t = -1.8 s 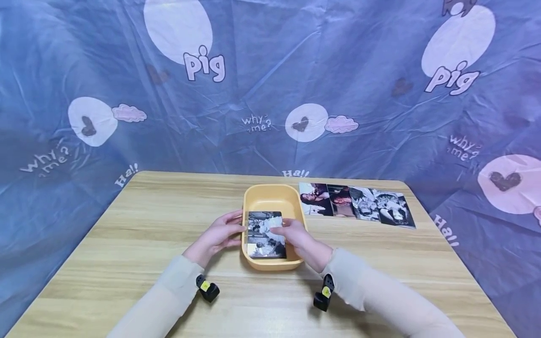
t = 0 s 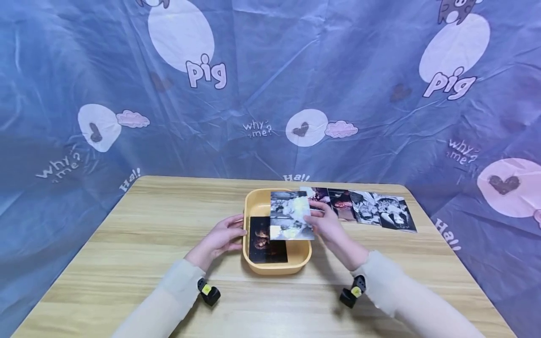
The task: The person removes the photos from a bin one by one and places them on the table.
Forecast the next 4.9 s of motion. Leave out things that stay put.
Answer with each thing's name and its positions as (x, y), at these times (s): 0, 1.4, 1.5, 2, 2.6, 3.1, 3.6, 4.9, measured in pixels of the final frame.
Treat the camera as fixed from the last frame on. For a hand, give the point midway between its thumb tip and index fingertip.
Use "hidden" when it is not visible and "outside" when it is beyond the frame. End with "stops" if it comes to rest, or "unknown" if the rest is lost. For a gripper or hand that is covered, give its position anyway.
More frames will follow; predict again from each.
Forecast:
black-and-white photo: (291, 216) (332, 236) stops
right hand: (313, 213) (353, 234) (353, 234) (359, 232) (328, 205) (291, 218) (283, 228) (286, 226)

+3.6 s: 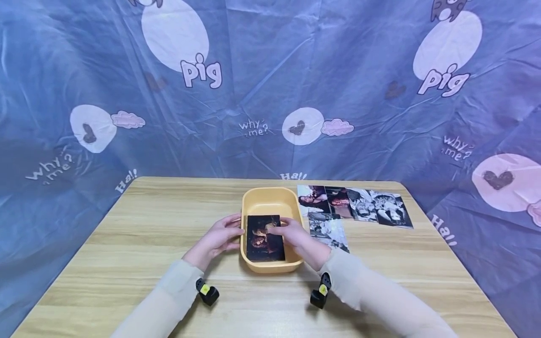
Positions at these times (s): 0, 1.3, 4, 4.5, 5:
dark photo with orange figures: (265, 238) (267, 231) hidden hidden (362, 236)

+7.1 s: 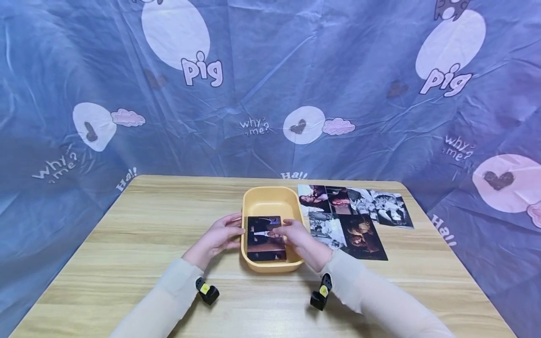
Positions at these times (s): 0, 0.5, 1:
photo of man in suit: (266, 238) (266, 232) (278, 215)
right hand: (284, 228) (283, 225) (299, 210)

